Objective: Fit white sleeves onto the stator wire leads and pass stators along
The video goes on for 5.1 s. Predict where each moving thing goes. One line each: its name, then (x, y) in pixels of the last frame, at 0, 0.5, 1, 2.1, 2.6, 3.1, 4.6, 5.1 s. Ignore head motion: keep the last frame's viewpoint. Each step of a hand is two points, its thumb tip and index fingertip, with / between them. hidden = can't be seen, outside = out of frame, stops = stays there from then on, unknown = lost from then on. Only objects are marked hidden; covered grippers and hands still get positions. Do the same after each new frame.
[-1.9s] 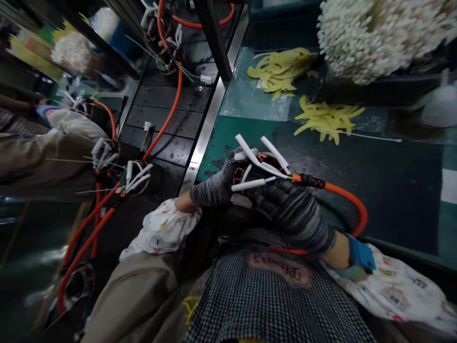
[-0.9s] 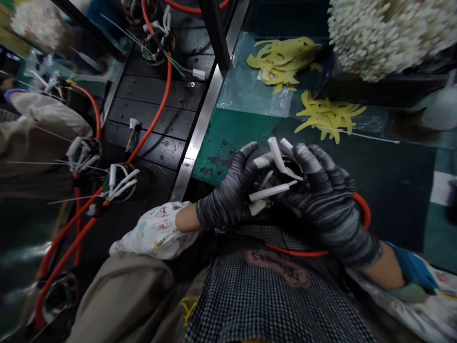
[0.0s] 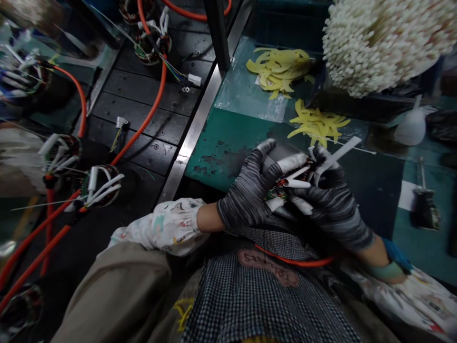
stator with orange cable and white sleeves: (294, 181) (281, 167) (254, 156) (257, 159) (255, 159) (252, 158) (251, 162) (255, 159)
thin white cable tie: hidden hidden hidden (305, 180) (269, 195) hidden hidden hidden
left hand: (286, 198)/(301, 162) (282, 192)/(280, 145) (253, 176)/(265, 166) (264, 182)/(255, 174) (263, 183)/(254, 174) (263, 184)/(258, 176) (265, 183)/(260, 175) (237, 175)/(248, 175)
right hand: (293, 193)/(281, 181) (275, 172)/(277, 143) (263, 158)/(254, 145) (373, 159)/(389, 156) (281, 218)/(267, 207) (254, 157)/(250, 158) (248, 159)/(242, 157) (261, 155)/(255, 141)

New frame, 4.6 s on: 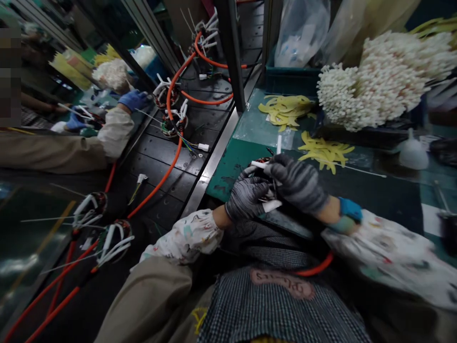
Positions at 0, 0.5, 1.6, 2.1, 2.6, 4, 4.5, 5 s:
translucent squeeze bottle: (413, 153) (413, 153) (413, 153) (413, 153) (413, 153) (413, 153) (422, 157) (432, 161)
left hand: (279, 202)/(274, 195) (254, 194)/(263, 194) (270, 203)/(261, 191) (268, 203)/(264, 191) (266, 205)/(264, 190) (268, 203)/(263, 193) (247, 205)/(238, 182) (270, 166)/(264, 151)
right hand: (263, 180)/(257, 178) (274, 177)/(268, 165) (352, 121)/(351, 116) (322, 208)/(316, 209) (272, 217)/(265, 208) (264, 205)/(260, 208) (390, 150)/(396, 148) (398, 171)/(396, 170)

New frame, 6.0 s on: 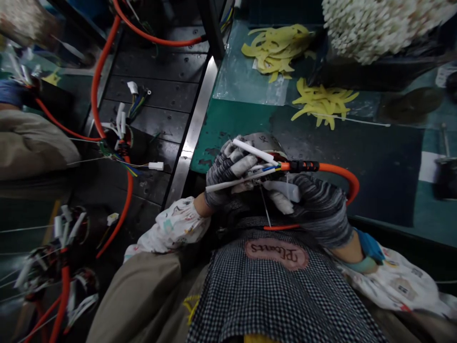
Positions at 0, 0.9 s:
stator with orange cable and white sleeves: (257, 170) (303, 149)
translucent squeeze bottle: (284, 191) (336, 168)
thin white cable tie: (266, 208) (293, 198)
left hand: (246, 187)/(257, 158) (324, 129)/(316, 115)
right hand: (270, 191)/(274, 191) (317, 166)/(320, 153)

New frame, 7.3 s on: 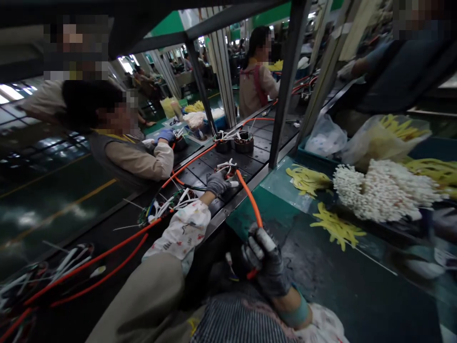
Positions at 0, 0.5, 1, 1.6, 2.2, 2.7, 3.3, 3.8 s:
stator with orange cable and white sleeves: (227, 181) (270, 219) (284, 230) (282, 232) (279, 230) (280, 229) stops
curved green circuit board: hidden (293, 240) hidden hidden hidden hidden (328, 259) (302, 225)

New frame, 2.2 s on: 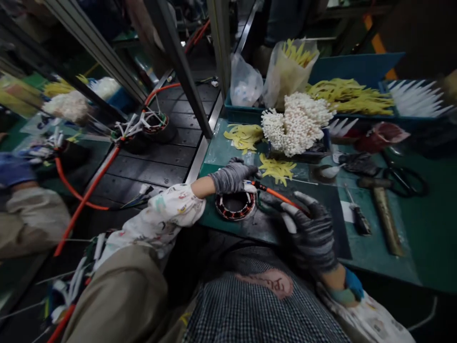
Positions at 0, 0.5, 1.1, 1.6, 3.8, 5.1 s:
stator with orange cable and white sleeves: (236, 199) (235, 200) (234, 198) (234, 198) (234, 198) (243, 213)
curved green circuit board: hidden hidden (277, 205) (251, 187) (256, 193) hidden
left hand: (256, 193)/(257, 177) (253, 190)/(260, 178) (258, 208)/(263, 199) (227, 141)/(223, 141) (240, 223)/(248, 213) (238, 241)/(241, 195)

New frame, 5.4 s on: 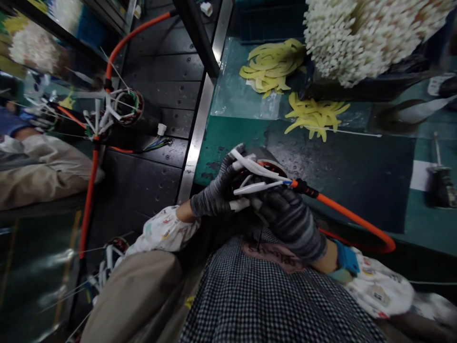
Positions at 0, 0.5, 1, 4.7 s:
stator with orange cable and white sleeves: (258, 177) (271, 184) (275, 182) (256, 149)
left hand: (251, 200)/(251, 155) (267, 206)/(278, 163) (282, 204)/(261, 164) (274, 173)/(266, 172)
right hand: (261, 212)/(241, 206) (271, 199)/(280, 161) (287, 193)/(290, 161) (263, 155)/(266, 158)

